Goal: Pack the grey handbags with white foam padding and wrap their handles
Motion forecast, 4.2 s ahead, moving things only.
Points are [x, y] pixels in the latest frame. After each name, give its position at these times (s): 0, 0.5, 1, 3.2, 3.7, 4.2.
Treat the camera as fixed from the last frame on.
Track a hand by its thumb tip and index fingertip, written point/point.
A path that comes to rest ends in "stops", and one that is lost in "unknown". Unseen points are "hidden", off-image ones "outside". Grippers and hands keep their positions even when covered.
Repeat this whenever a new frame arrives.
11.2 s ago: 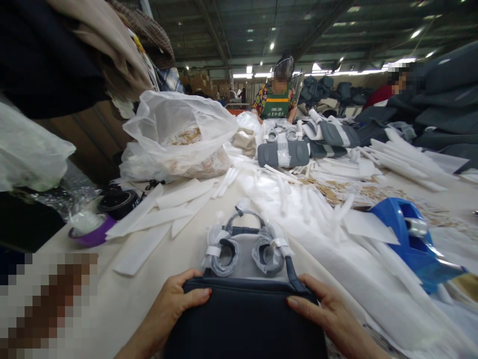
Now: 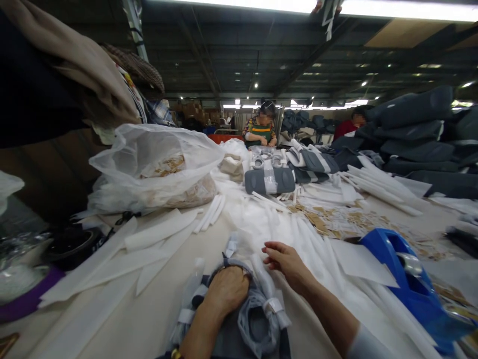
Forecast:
dark grey handbag with wrapped straps: hidden [239, 314] [237, 330] hidden hidden outside
right hand: [263, 249]/[263, 247] [237, 257]/[241, 258] [257, 246]/[255, 248] outside outside unknown

